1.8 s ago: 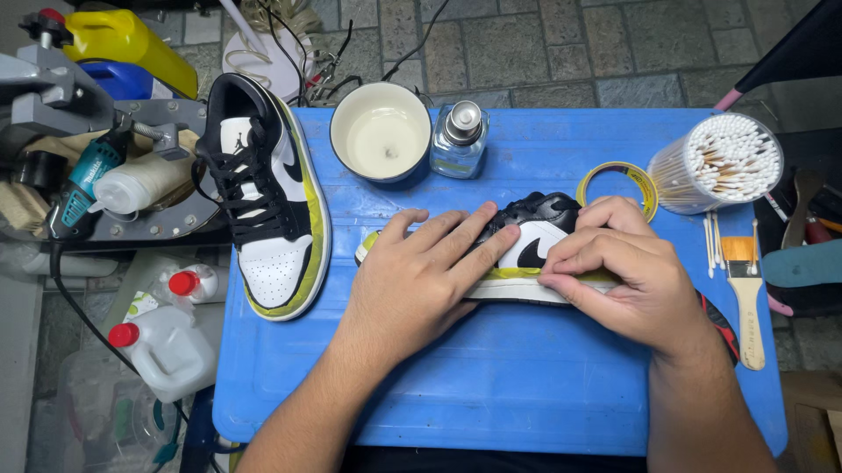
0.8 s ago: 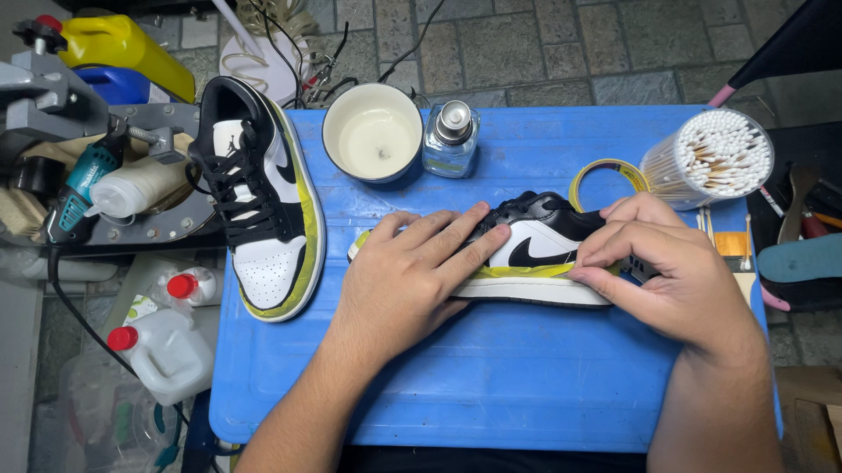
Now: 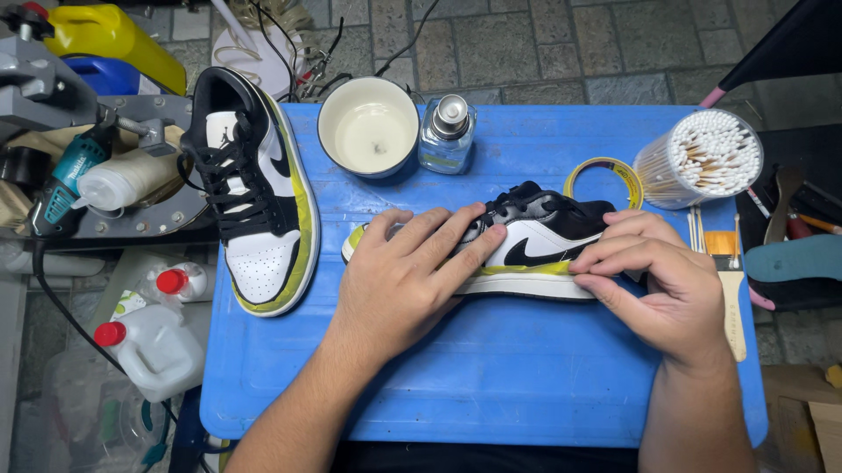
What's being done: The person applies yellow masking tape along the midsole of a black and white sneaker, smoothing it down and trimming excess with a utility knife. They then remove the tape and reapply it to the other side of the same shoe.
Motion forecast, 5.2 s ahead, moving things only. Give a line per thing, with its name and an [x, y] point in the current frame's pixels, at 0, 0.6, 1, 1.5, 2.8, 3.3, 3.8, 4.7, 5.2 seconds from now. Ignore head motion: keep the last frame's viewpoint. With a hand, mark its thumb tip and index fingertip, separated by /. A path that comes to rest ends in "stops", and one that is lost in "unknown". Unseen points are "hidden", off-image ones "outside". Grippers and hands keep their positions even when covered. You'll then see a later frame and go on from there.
left hand: [471, 271]/[498, 222] [468, 285]/[499, 218] [466, 290]/[501, 218] [466, 281]/[500, 218] [469, 285]/[503, 221] [468, 290]/[502, 220] [470, 286]/[502, 222] [469, 286]/[500, 220] [462, 289]/[499, 220]
right hand: [578, 277]/[595, 269] [569, 272]/[586, 265] [569, 271]/[589, 263] [564, 267]/[587, 268] [563, 275]/[585, 269] [572, 278]/[590, 270] stops

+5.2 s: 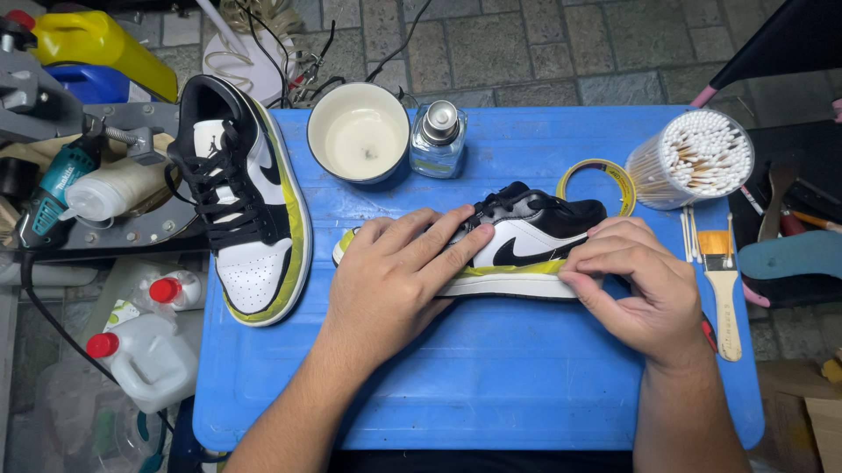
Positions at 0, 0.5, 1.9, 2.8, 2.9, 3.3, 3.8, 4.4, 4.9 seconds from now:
right hand: [561, 273]/[584, 266] [562, 269]/[585, 262] [552, 271]/[574, 264] [577, 277]/[594, 265] [573, 277]/[593, 266] [573, 272]/[597, 266] [581, 271]/[600, 263] [584, 274]/[604, 266] [588, 272]/[605, 263]

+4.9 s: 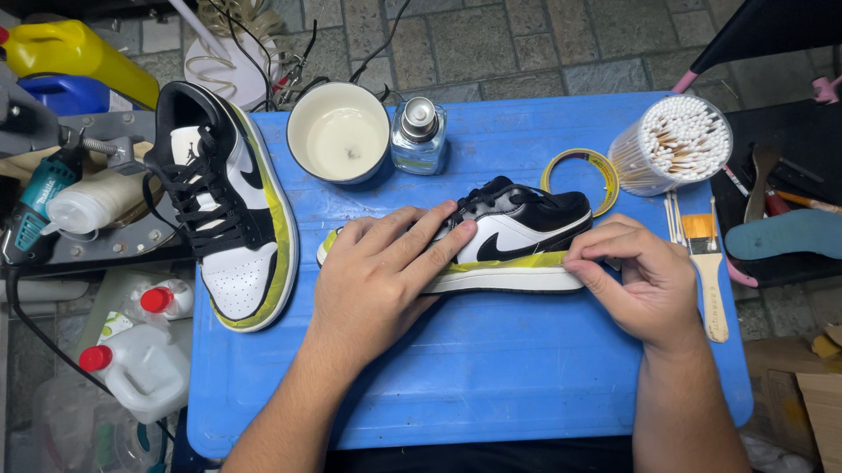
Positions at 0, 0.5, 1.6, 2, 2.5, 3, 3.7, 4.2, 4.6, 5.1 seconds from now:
black and white sneaker with yellow tape: [467, 242] [466, 240] [464, 239] [463, 239] [465, 241] [460, 261] [468, 264] stops
left hand: [440, 287]/[471, 219] [441, 285]/[469, 218] [438, 284]/[469, 218] [440, 288]/[465, 219] [440, 288]/[468, 221] [505, 324]/[511, 218] [502, 326]/[520, 223] [496, 327]/[520, 221] [498, 326]/[523, 224] [502, 321]/[523, 221]
right hand: [572, 265]/[588, 254] [567, 260]/[586, 251] [583, 255]/[603, 248] [591, 256]/[610, 243] [595, 266]/[612, 252] [582, 299]/[601, 286] [571, 318]/[594, 310] [568, 319]/[588, 311] [569, 316]/[590, 311] [565, 318]/[584, 311]

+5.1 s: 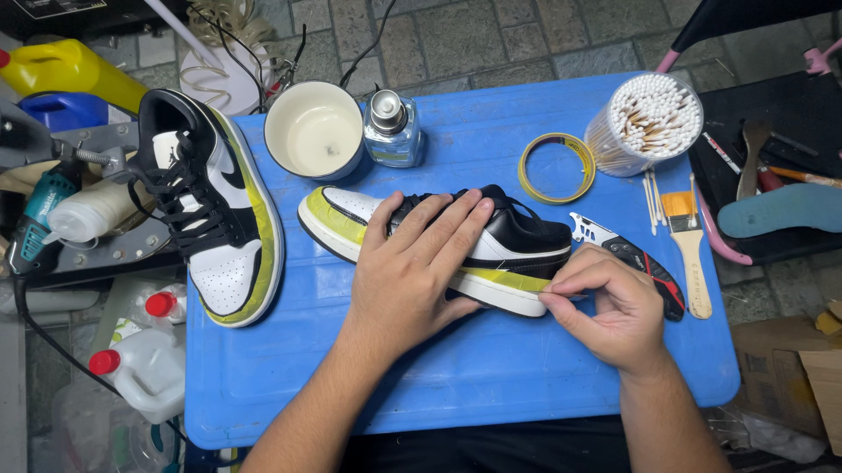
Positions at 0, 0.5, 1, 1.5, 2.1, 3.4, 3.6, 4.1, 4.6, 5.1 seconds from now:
black and white sneaker with yellow tape: [441, 246] [437, 246] [437, 244] [437, 243] [436, 242] [446, 247] [446, 245] [444, 249] [464, 262] [543, 243]
left hand: [479, 303]/[486, 201] [480, 304]/[482, 199] [481, 305]/[482, 198] [485, 301]/[482, 197] [483, 303]/[481, 194] [492, 300]/[486, 196] [493, 299]/[487, 196] [490, 302]/[486, 198] [489, 324]/[511, 227] [549, 282]/[617, 281]
right hand: [543, 298]/[559, 289] [537, 290]/[553, 280] [533, 281]/[549, 273] [531, 283]/[544, 273] [527, 281]/[538, 271] [570, 286]/[574, 273] [571, 282]/[576, 267] [562, 292]/[569, 278] [625, 288]/[625, 281] [701, 282]/[683, 275]

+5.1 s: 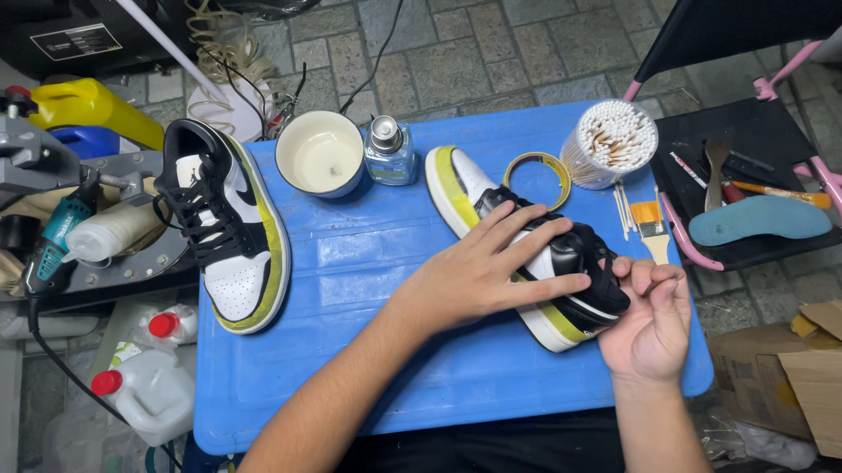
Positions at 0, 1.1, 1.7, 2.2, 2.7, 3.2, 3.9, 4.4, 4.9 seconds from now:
black and white sneaker with yellow tape: [526, 250] [504, 193] [503, 189] [519, 189] stops
small utility knife blade: hidden [555, 299] [533, 300] [521, 305] stops
left hand: [532, 286]/[593, 282] [499, 247]/[561, 218] [473, 272]/[559, 248] [497, 342]/[551, 226] [512, 320]/[540, 216] [512, 315]/[547, 223] [501, 319]/[545, 224] [506, 315]/[542, 224] [505, 314]/[542, 224]
right hand: [672, 286]/[656, 281] [563, 299]/[578, 288] [542, 306]/[548, 295] [532, 312]/[536, 302] [531, 311]/[533, 305] [533, 312]/[537, 307] [530, 310]/[540, 306] [531, 316]/[540, 308] [531, 313]/[535, 314]

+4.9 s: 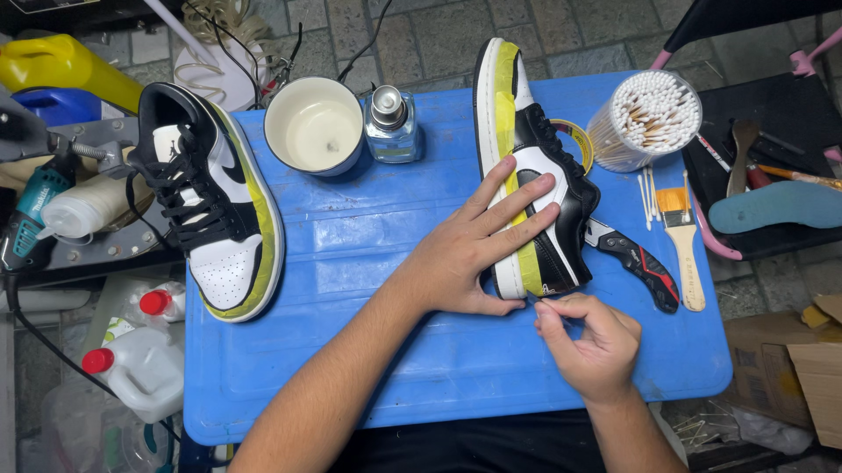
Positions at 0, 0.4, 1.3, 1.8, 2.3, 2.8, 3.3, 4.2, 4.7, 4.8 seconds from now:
black and white sneaker with yellow tape: [530, 173] [529, 174] [532, 173] [531, 172] [522, 165] [506, 161] [495, 146] [505, 136] stops
small utility knife blade: [533, 298] [531, 297] [528, 296] [529, 298] [557, 295] [554, 253] [565, 228] hidden hidden hidden
left hand: [515, 305]/[559, 212] [513, 305]/[557, 211] [515, 301]/[558, 210] [512, 302]/[555, 212] [520, 285]/[534, 179] [520, 267]/[474, 151] [525, 241]/[450, 134] [527, 235]/[467, 148] stops
right hand: [541, 304]/[546, 305] [540, 304]/[544, 300] [540, 300]/[545, 293] [539, 302]/[544, 297] [561, 297]/[567, 292] [563, 257]/[564, 249] [570, 212]/[594, 207] [524, 225]/[539, 213] stops

